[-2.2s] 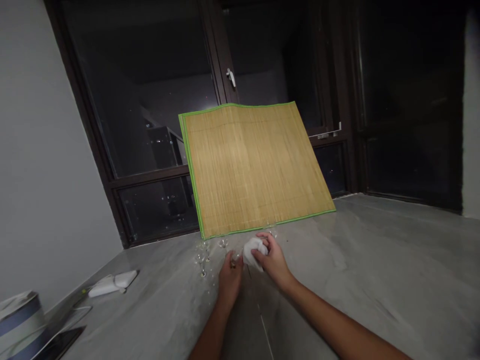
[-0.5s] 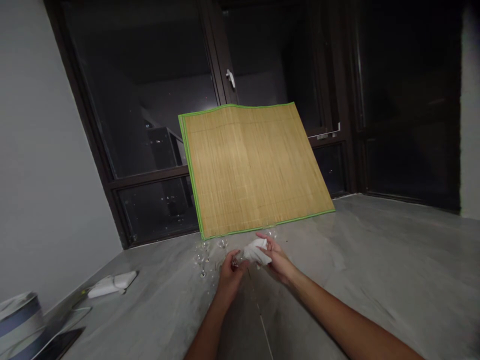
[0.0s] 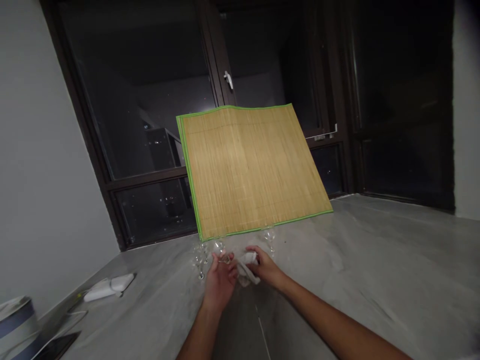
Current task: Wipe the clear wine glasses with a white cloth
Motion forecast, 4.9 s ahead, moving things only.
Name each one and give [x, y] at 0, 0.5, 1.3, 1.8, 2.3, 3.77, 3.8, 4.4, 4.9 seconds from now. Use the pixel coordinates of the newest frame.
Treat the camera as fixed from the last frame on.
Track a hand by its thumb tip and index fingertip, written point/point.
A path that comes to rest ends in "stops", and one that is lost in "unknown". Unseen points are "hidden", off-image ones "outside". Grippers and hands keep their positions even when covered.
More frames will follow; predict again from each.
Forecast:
white cloth: [247, 267] [253, 252] [258, 248] [254, 255] [241, 283] [260, 265] [260, 265] [261, 267] [244, 273]
clear wine glass: [228, 257] [233, 257] [239, 262] [236, 263] [233, 262] [271, 249] [272, 249] [276, 249] [278, 249]
clear wine glass: [199, 267] [199, 267] [199, 267] [199, 267] [199, 262] hidden hidden hidden [211, 255]
left hand: [218, 249]/[227, 253] [227, 251]/[231, 252] [238, 256]/[239, 253] [233, 260]/[233, 255] [200, 262]/[204, 259] unknown
right hand: [246, 266]/[246, 250] [253, 251]/[255, 238] [262, 245]/[264, 234] [258, 252]/[257, 240] [249, 280]/[236, 267] [266, 270]/[265, 260] [266, 270]/[265, 260] [268, 271]/[264, 263] [249, 277]/[240, 253]

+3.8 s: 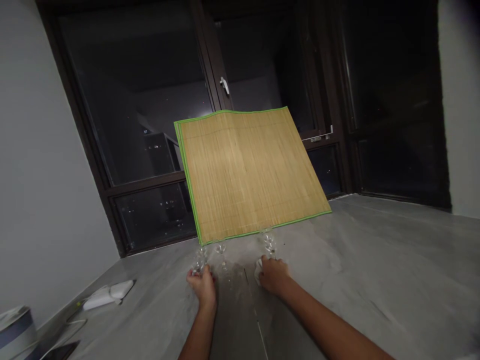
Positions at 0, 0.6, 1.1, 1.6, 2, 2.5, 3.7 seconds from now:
white cloth: [259, 268] [260, 270] [243, 277] [245, 263] [251, 254] [246, 263] [242, 266]
clear wine glass: hidden hidden [210, 260] [233, 270] [238, 269] [232, 266] [234, 268]
right hand: [265, 273]/[265, 263] [267, 275]/[263, 266] [248, 281]/[239, 257] [254, 270]/[241, 248] [258, 257]/[253, 239] [247, 272]/[243, 246] [242, 268]/[242, 244]

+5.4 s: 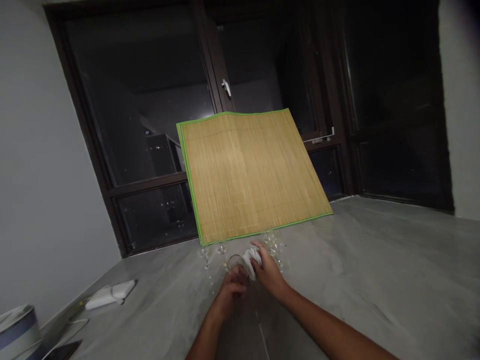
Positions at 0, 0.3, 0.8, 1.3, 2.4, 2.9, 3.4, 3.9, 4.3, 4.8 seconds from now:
white cloth: [252, 260] [249, 264] [245, 275] [243, 277] [245, 282] [251, 274] [253, 268] [252, 264] [248, 281] [250, 280]
clear wine glass: [235, 267] [219, 263] [219, 263] [224, 261] [235, 265] [243, 257] [251, 256] [251, 255] [250, 259] [252, 253]
left hand: [246, 288]/[246, 279] [231, 272]/[234, 266] [225, 268]/[227, 262] [236, 271]/[232, 262] [242, 277]/[242, 259] [245, 271]/[243, 264] [222, 266]/[222, 266] [209, 267]/[206, 266] [222, 267]/[219, 259] [233, 276]/[229, 267]
right hand: [253, 259]/[251, 243] [252, 263]/[249, 249] [248, 273]/[243, 259] [244, 274]/[241, 257] [241, 282]/[241, 258] [248, 272]/[251, 252] [254, 265]/[258, 245] [255, 262]/[261, 238] [251, 280]/[243, 259] [255, 278]/[253, 270]

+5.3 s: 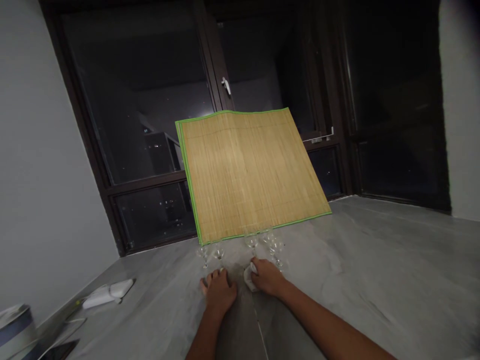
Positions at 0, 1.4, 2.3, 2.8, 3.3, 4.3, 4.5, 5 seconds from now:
white cloth: [250, 276] [245, 263] [257, 252] [254, 258] [255, 256] [243, 264] [243, 265] [246, 271]
clear wine glass: [220, 258] [234, 267] [241, 263] [241, 265] [240, 265] [234, 267] [234, 267] [235, 271]
left hand: [231, 280]/[228, 276] [237, 274]/[238, 258] [242, 270]/[236, 256] [242, 270]/[237, 258] [242, 268]/[235, 258] [239, 272]/[234, 261] [239, 273]/[236, 263] [243, 274]/[241, 267]
right hand: [255, 273]/[252, 265] [251, 272]/[242, 252] [260, 259]/[257, 239] [258, 254]/[253, 242] [254, 259]/[252, 241] [253, 268]/[245, 243] [254, 270]/[246, 243] [250, 273]/[242, 249]

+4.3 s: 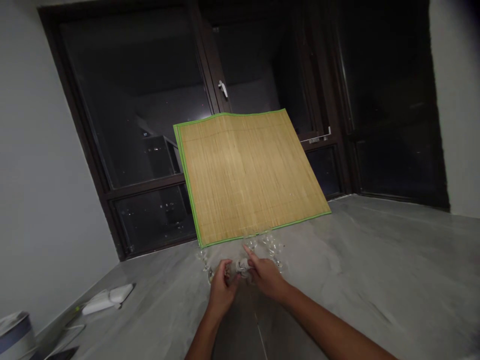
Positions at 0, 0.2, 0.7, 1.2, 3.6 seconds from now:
white cloth: [242, 266] [243, 267] [246, 273] [248, 276] [237, 298]
left hand: [238, 274]/[234, 263] [239, 276]/[235, 265] [243, 276]/[240, 270] [241, 273]/[242, 270] [204, 266]/[201, 261]
right hand: [253, 270]/[244, 245] [253, 272]/[245, 245] [250, 276]/[241, 251] [246, 291]/[236, 258] [240, 299]/[232, 282]

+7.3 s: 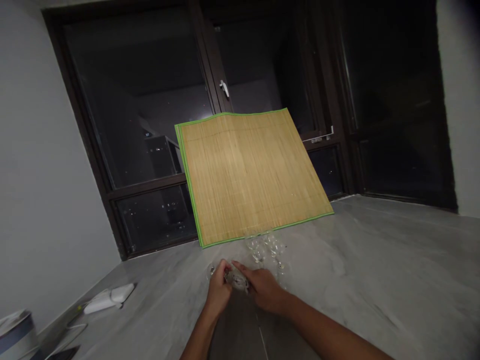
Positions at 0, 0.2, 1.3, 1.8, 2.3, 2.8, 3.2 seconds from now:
white cloth: [240, 279] [239, 280] [307, 217] [295, 237] stops
clear wine glass: [229, 275] [230, 277] [249, 275] [260, 276] [269, 273] stops
left hand: [234, 282]/[232, 276] [235, 286]/[239, 274] [252, 299]/[254, 277] [277, 283]/[271, 278] [284, 277]/[279, 287] [276, 293]/[271, 274] [277, 296]/[272, 272]
right hand: [250, 287]/[233, 263] [251, 289]/[231, 263] [302, 215]/[311, 206] [295, 237]/[299, 227] [295, 238]/[297, 229] stops

